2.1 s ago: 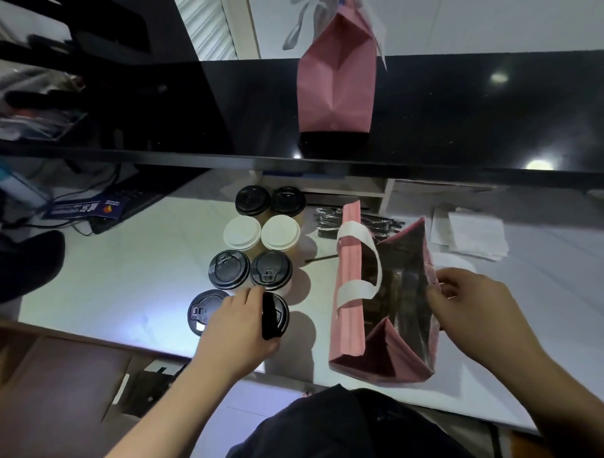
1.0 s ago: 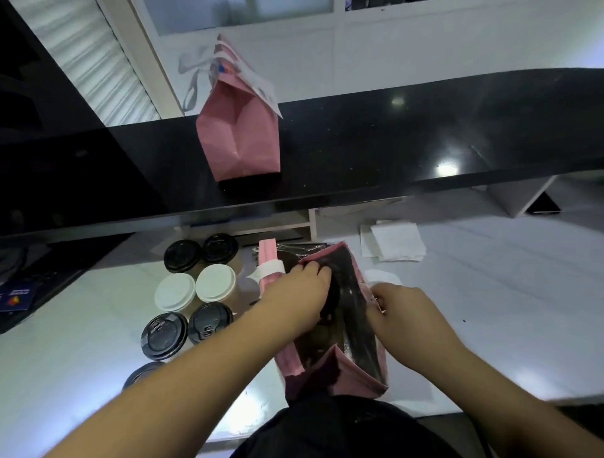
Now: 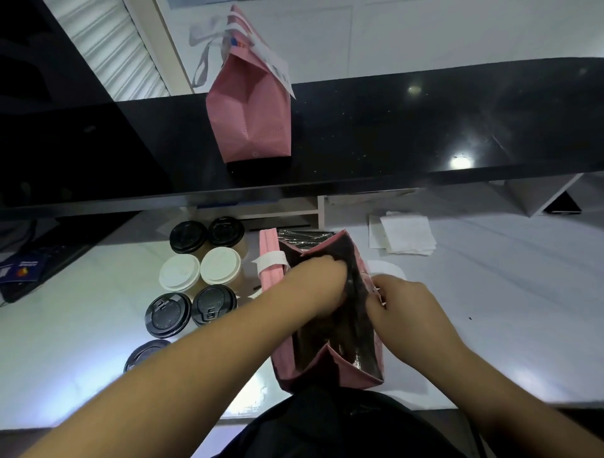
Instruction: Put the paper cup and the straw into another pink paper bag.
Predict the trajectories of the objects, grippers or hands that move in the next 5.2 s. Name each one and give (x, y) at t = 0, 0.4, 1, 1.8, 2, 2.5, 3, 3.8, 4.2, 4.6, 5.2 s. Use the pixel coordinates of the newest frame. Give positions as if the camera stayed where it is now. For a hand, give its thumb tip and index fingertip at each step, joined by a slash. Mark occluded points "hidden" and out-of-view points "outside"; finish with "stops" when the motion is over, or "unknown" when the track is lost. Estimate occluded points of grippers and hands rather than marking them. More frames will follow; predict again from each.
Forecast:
pink bag with white handles: (326, 316) (325, 315) (319, 316) (325, 318) (333, 333) (335, 317) (329, 316) (333, 311) (364, 295) (365, 288) (366, 283)
white paper cup with black lid: (351, 279) (363, 270) stops
white paper cup with black lid: (146, 356) (146, 356) (160, 362) (195, 281) (315, 275) (348, 334) (344, 341) (350, 327) (365, 312) stops
left hand: (343, 288)/(340, 270) (263, 280)/(260, 250) (178, 372)/(150, 351) (217, 323)/(188, 226) (318, 314)/(323, 224) (323, 330)/(360, 303) (330, 337)/(361, 310) (352, 317)/(363, 303) (265, 232)/(271, 229) (286, 270)/(289, 267) (291, 266)/(292, 266)
right hand: (368, 286)/(370, 305) (366, 288)/(364, 304) (356, 283)/(362, 307) (363, 292)/(366, 310) (362, 292)/(360, 306) (381, 296)/(385, 316) (387, 303)/(389, 323) (389, 284)/(394, 303) (414, 267)/(421, 294) (404, 263)/(408, 284) (403, 258)/(405, 281)

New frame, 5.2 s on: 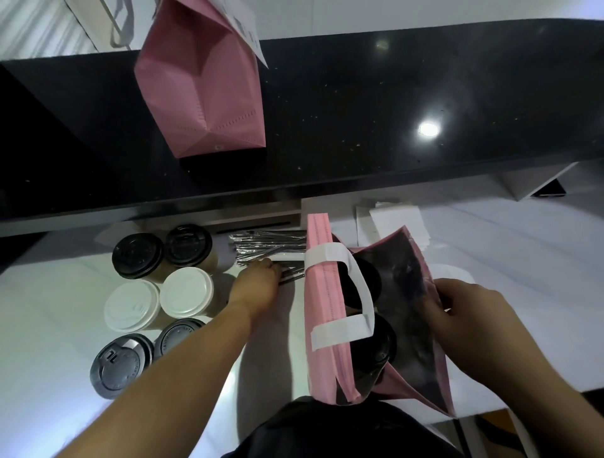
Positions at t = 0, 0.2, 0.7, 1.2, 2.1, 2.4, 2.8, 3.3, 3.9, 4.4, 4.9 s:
pink bag with white handles: (376, 319) (379, 319) (378, 318) (377, 325) (383, 345) (384, 341) (379, 335) (373, 338) (363, 339) (385, 349) (365, 348)
wrapped black straws: (291, 274) (291, 275) (285, 265) (241, 270) hidden hidden hidden hidden hidden hidden hidden
left hand: (273, 276)/(274, 274) (275, 276)/(273, 277) (261, 278)/(266, 274) (242, 270)/(243, 279) (388, 280)/(378, 281) (386, 283)/(380, 289) (338, 290)/(332, 272) (357, 342)/(321, 284) (332, 309)/(314, 272) (311, 309)/(305, 303) (295, 269)/(299, 269)
right hand: (420, 287)/(425, 317) (422, 288)/(428, 321) (425, 292)/(426, 315) (421, 293)/(425, 322) (437, 306)/(446, 326) (438, 304)/(443, 325) (425, 298)/(425, 280) (387, 258)/(372, 231) (423, 250)/(414, 260) (474, 293)/(458, 302) (456, 339)/(453, 359)

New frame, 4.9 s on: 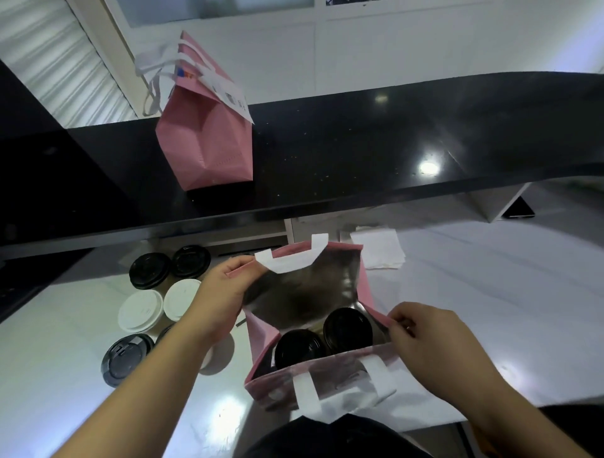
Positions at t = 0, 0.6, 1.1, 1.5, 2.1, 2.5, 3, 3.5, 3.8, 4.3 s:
pink bag with white handles: (319, 330) (319, 309) (311, 303) (310, 297) (309, 301) (310, 309) (312, 314) (306, 314) (304, 313) (309, 325)
bunch of white napkins: (379, 246) (372, 236) (373, 234) (374, 244) (384, 233) (396, 237) (297, 283) (293, 320) (299, 326) (308, 318)
left hand: (265, 267)/(270, 269) (258, 255)/(260, 257) (263, 252)/(263, 254) (262, 251)/(265, 251) (260, 249)/(264, 249) (259, 249)/(263, 251) (262, 245)/(265, 247) (261, 248)/(264, 251) (258, 253)/(262, 251) (265, 275)/(260, 248)
right hand: (393, 322)/(390, 338) (369, 250)/(372, 248) (367, 245)/(372, 257) (385, 240)/(384, 254) (404, 228)/(397, 235) (414, 231)/(406, 229) (312, 282)/(308, 286) (317, 318)/(306, 318) (319, 339)/(323, 335) (367, 317)/(357, 297)

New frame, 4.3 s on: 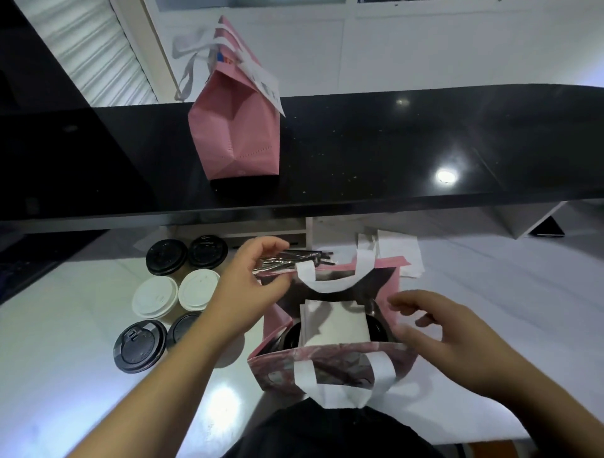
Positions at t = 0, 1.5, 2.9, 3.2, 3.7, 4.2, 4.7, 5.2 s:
pink bag with white handles: (332, 330) (331, 338) (335, 341) (336, 342) (336, 341) (334, 342) (418, 294) (377, 98)
left hand: (289, 274)/(287, 246) (276, 322)/(278, 305) (323, 303)/(322, 301) (315, 303)/(313, 298) (277, 309)/(291, 300) (283, 294)/(289, 289) (292, 232)/(300, 217) (341, 142)/(334, 101)
right hand: (399, 330)/(386, 307) (385, 321)/(389, 302) (381, 314)/(375, 310) (390, 314)/(391, 313) (403, 315)/(395, 313) (380, 311)/(363, 306) (470, 214)/(483, 233) outside

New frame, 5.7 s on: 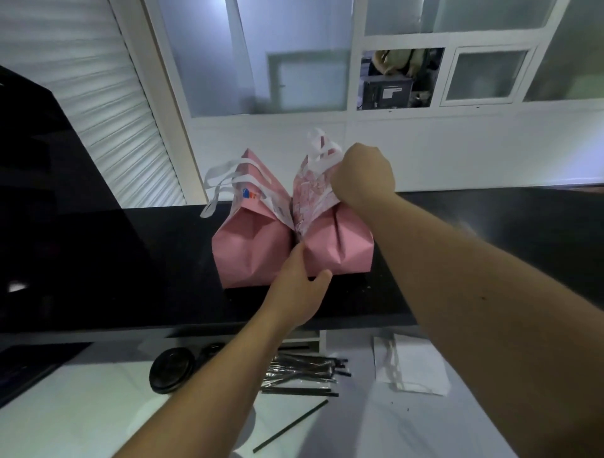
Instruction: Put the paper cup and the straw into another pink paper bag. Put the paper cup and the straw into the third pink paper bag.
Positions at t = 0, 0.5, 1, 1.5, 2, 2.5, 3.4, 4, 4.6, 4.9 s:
left hand: (327, 270)/(313, 238) (326, 285)/(313, 257) (379, 341)/(354, 297) outside/(469, 398) outside unknown
right hand: (343, 167)/(347, 173) (339, 171)/(355, 185) (398, 321)/(410, 304) outside unknown

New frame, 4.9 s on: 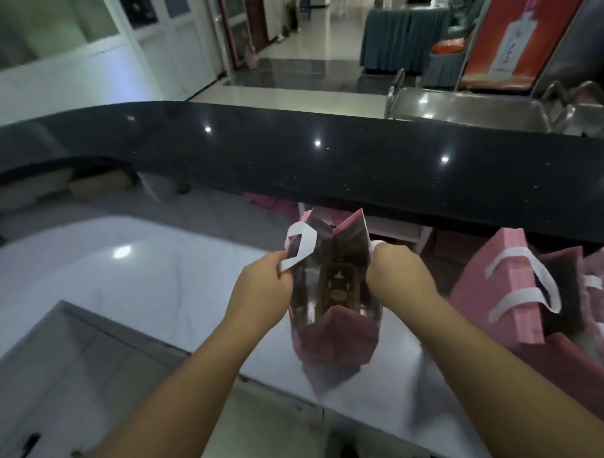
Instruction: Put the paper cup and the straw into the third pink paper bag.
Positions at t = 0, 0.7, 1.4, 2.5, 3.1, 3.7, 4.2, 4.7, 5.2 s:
pink bag with white handles: (334, 291) (5, 432) outside outside outside outside outside outside outside
left hand: (283, 265)/(295, 265) outside outside outside outside outside outside outside outside
right hand: (378, 267)/(373, 262) outside outside outside outside outside outside outside outside

